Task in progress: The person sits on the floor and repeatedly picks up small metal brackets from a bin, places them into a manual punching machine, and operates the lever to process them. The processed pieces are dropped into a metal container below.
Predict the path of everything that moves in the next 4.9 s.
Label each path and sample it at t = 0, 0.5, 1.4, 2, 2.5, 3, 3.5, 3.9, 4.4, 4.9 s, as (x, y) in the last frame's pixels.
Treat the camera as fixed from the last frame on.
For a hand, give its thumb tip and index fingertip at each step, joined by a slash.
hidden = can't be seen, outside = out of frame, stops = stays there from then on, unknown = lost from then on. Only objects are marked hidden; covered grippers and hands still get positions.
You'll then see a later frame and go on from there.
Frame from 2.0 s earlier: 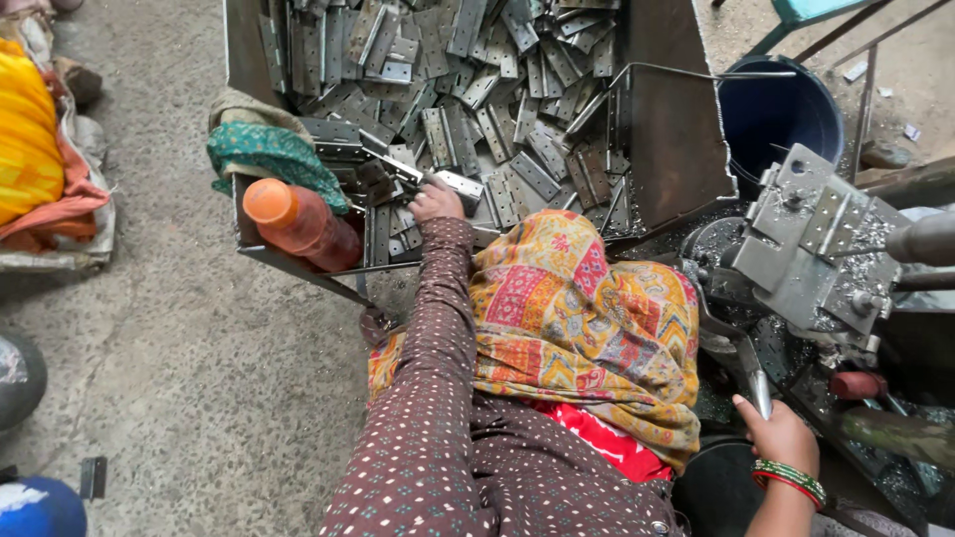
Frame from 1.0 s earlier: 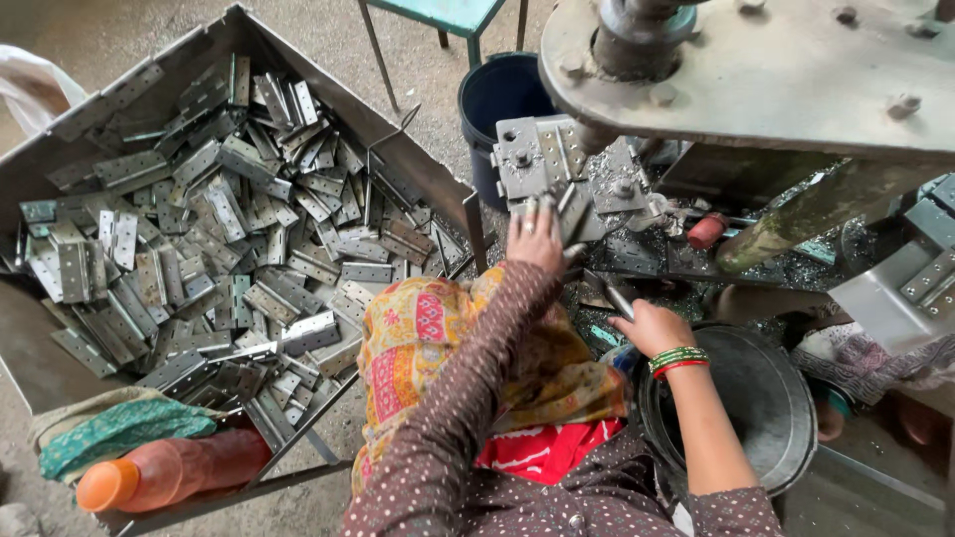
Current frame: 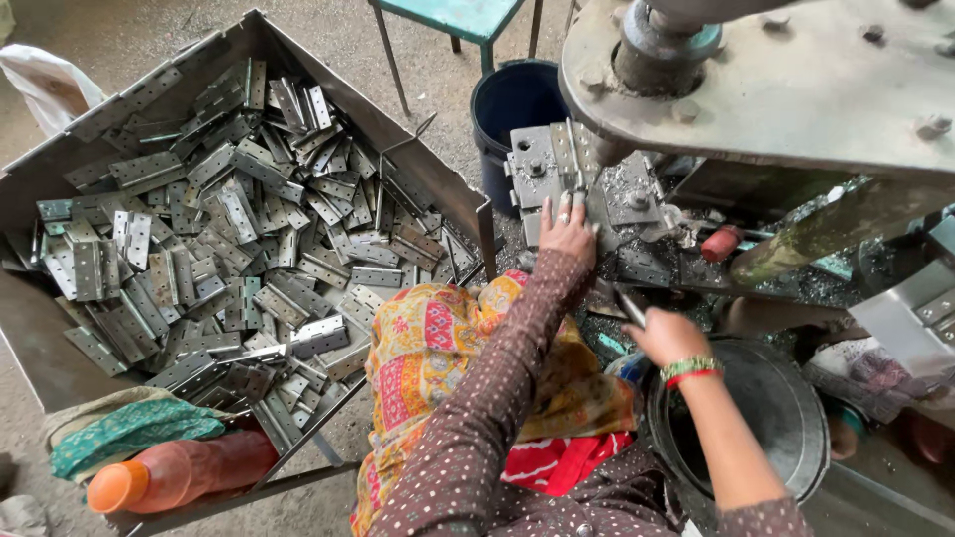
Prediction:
steel machine lever handle: (628, 307) (626, 317) (622, 330) (635, 308) (629, 307) (630, 309) (622, 334) (625, 335) (628, 322) (631, 313)
perforated steel hinge: (583, 206) (579, 194) (573, 156) (581, 232) (552, 203) (590, 219) (582, 207) (581, 190) (575, 174) (576, 157)
left hand: (584, 232)/(577, 227) (584, 223)/(579, 216) (584, 205)/(580, 206) (592, 252)/(591, 238) (581, 236)/(582, 206) (611, 248)/(590, 231) (585, 240)/(576, 234) (584, 227)/(577, 224) (579, 212)/(573, 212) (585, 206)/(577, 206)
right hand: (623, 331)/(649, 335) (620, 337)/(644, 337) (612, 345)/(633, 349) (624, 323)/(653, 326) (623, 326)/(649, 329) (621, 328)/(649, 332) (611, 344)/(635, 345) (613, 345)/(637, 356) (620, 337)/(646, 342) (620, 336)/(649, 339)

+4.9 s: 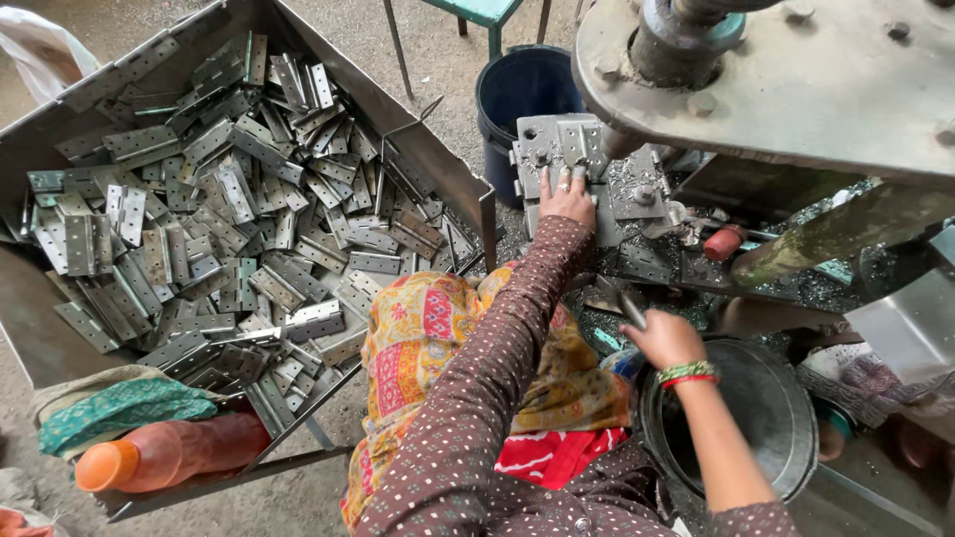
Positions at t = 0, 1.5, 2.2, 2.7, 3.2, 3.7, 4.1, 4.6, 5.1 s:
steel machine lever handle: (630, 309) (656, 294) (633, 307) (627, 312) (626, 310) (627, 309) (628, 303) (629, 301) (623, 316)
tarnished steel hinge: hidden (366, 332) (403, 230) (559, 212) (556, 210) (560, 217) (567, 215) (588, 204) (588, 200)
left hand: (589, 198)/(581, 198) (356, 343)/(353, 319) (393, 250)/(383, 222) (535, 230)/(555, 201) (530, 233)/(545, 202) (532, 235)/(547, 212) (555, 246)/(556, 208) (599, 229)/(585, 213) (597, 224)/(582, 208)
right hand: (618, 331)/(646, 335) (651, 317)/(682, 328) (629, 328)/(653, 331) (619, 330)/(645, 333) (618, 330)/(643, 332) (619, 328)/(643, 332) (619, 323)/(646, 328) (622, 320)/(649, 325) (617, 331)/(635, 331)

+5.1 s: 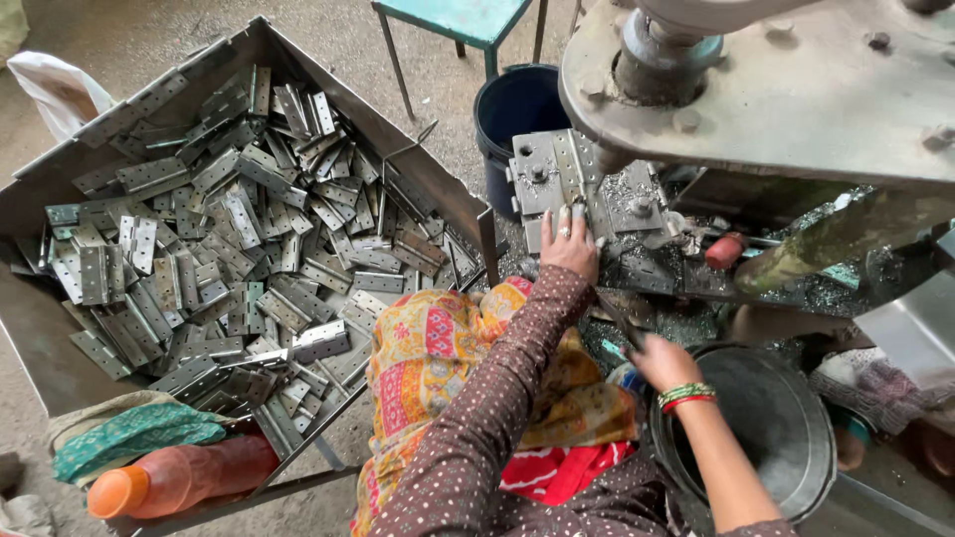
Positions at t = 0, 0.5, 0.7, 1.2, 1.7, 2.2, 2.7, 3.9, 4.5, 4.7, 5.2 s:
perforated steel hinge: (576, 161) (573, 147) (570, 136) hidden hidden hidden hidden hidden hidden hidden hidden
tarnished steel hinge: (586, 215) (583, 199) (577, 182) (576, 168) (575, 170) (621, 257) (560, 214) (583, 201) (578, 182) (579, 185) (573, 173)
left hand: (596, 238)/(581, 222) (586, 234)/(582, 234) (582, 216)/(576, 218) (583, 220)/(579, 220) (586, 223)/(576, 226) (609, 267)/(604, 257) (561, 235)/(542, 206) (587, 232)/(580, 221) (582, 228)/(580, 227) (585, 232)/(580, 232) (585, 245)/(585, 236)
right hand: (622, 344)/(640, 344) (621, 348)/(643, 351) (625, 342)/(651, 347) (624, 342)/(651, 348) (620, 346)/(647, 351) (619, 340)/(646, 345) (620, 339)/(648, 344) (619, 350)/(642, 356) (615, 357)/(638, 365) (619, 344)/(643, 349) (613, 354)/(637, 361)

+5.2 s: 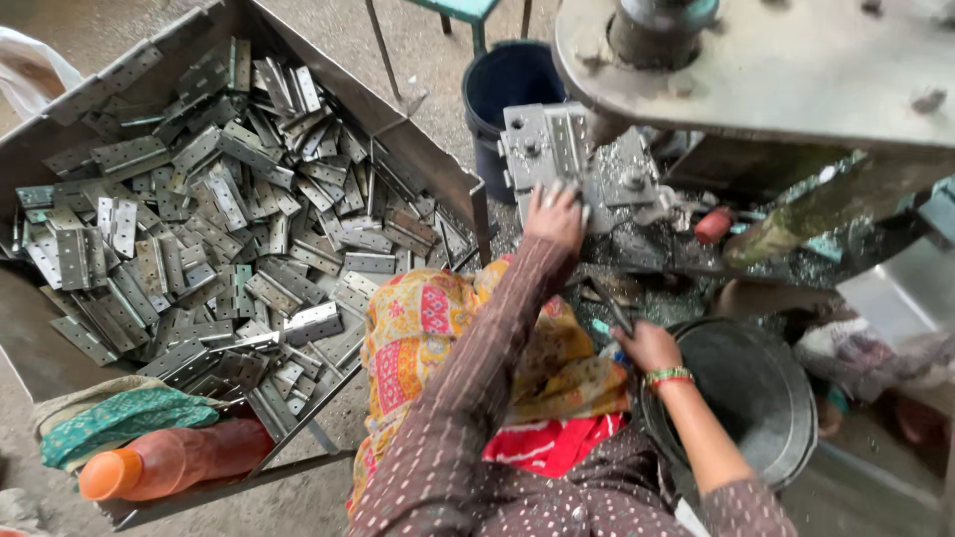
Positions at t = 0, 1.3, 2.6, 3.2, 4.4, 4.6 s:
steel machine lever handle: (616, 315) (668, 258) (668, 258) (668, 258) (668, 258) (637, 255)
grey steel hinge: hidden (480, 294) (485, 299) (452, 285) (315, 268) (369, 232)
left hand: (579, 219)/(579, 211) (473, 298)/(482, 287) (477, 301)/(487, 292) (448, 305)/(443, 288) (317, 283)/(307, 275) (386, 267)/(378, 229)
right hand: (607, 328)/(630, 334) (482, 446)/(476, 415) outside/(579, 526) (666, 319)/(664, 303) (666, 276)/(712, 286) (637, 278)/(677, 292)

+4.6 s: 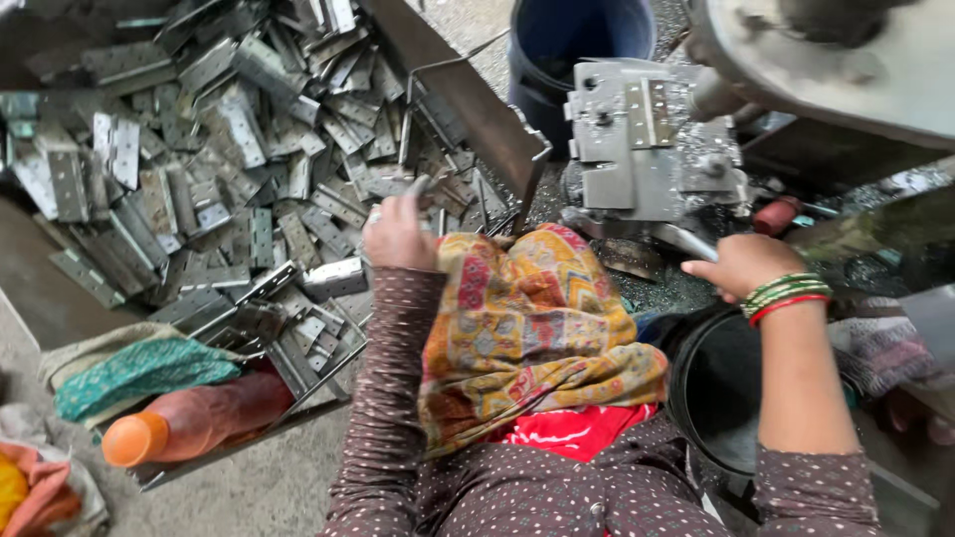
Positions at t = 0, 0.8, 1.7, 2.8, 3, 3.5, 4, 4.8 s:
steel machine lever handle: (691, 243) (675, 278) (665, 283) (664, 275) (653, 296) (679, 279) stops
tarnished steel hinge: (649, 113) (649, 113) (644, 90) hidden hidden hidden hidden hidden
grey steel hinge: (406, 189) (652, 199) (645, 156) (644, 112) (646, 98) (649, 176) (658, 174) (646, 166)
left hand: (421, 230)/(415, 187) (636, 240)/(630, 210) (642, 189)/(627, 181) (632, 173)/(628, 169) (635, 158)/(628, 153) (632, 229)/(626, 212) (654, 193)/(656, 177) (643, 206)/(626, 192)
right hand: (687, 268)/(728, 287) (665, 303)/(691, 325) (654, 307)/(675, 311) (654, 299)/(678, 303) (647, 307)/(668, 312) (692, 262)/(705, 262) (695, 262)/(710, 262) (684, 274)/(697, 275)

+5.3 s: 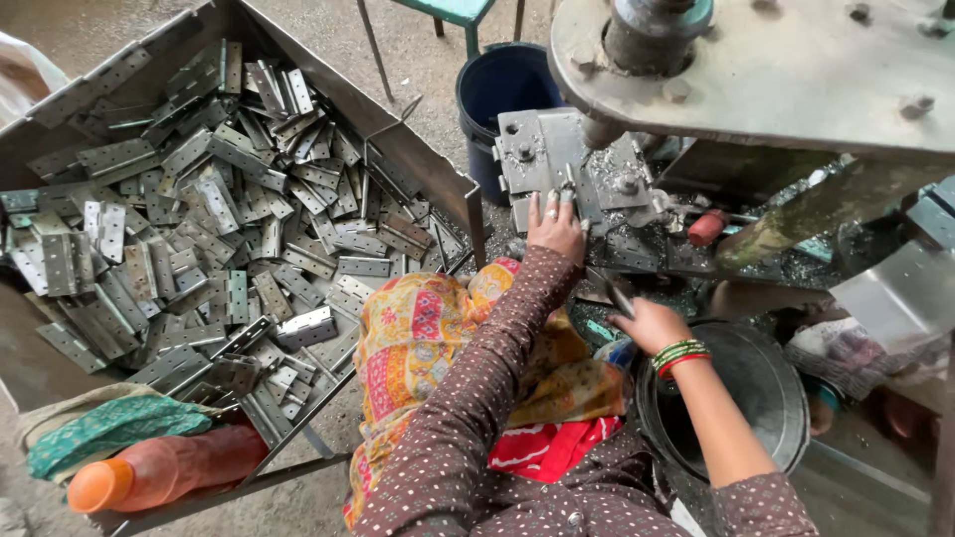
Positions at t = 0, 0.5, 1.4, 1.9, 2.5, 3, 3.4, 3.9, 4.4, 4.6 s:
steel machine lever handle: (618, 298) (611, 313) (613, 312) (619, 303) (631, 283) (643, 286) (634, 287) (618, 292) (613, 292) (613, 278)
grey steel hinge: (573, 194) (574, 190) (566, 159) (566, 144) stops
brownish steel hinge: hidden hidden hidden hidden hidden (362, 301) (359, 301) (462, 208) (575, 209) (573, 196)
left hand: (582, 226)/(569, 221) (575, 228)/(567, 220) (573, 202)/(563, 205) (579, 193)/(567, 199) (390, 246)/(385, 222) (360, 294)/(337, 281) (366, 302)/(363, 286) (467, 221)/(477, 210) (576, 240)/(571, 211) (578, 231)/(571, 216)
right hand: (606, 315)/(633, 314) (599, 325)/(623, 325) (607, 320)/(631, 323) (607, 316)/(632, 319) (632, 307)/(659, 316) (638, 308)/(663, 314) (630, 309)/(657, 317) (614, 312)/(638, 311) (607, 313)/(632, 304) (606, 301)/(631, 298)

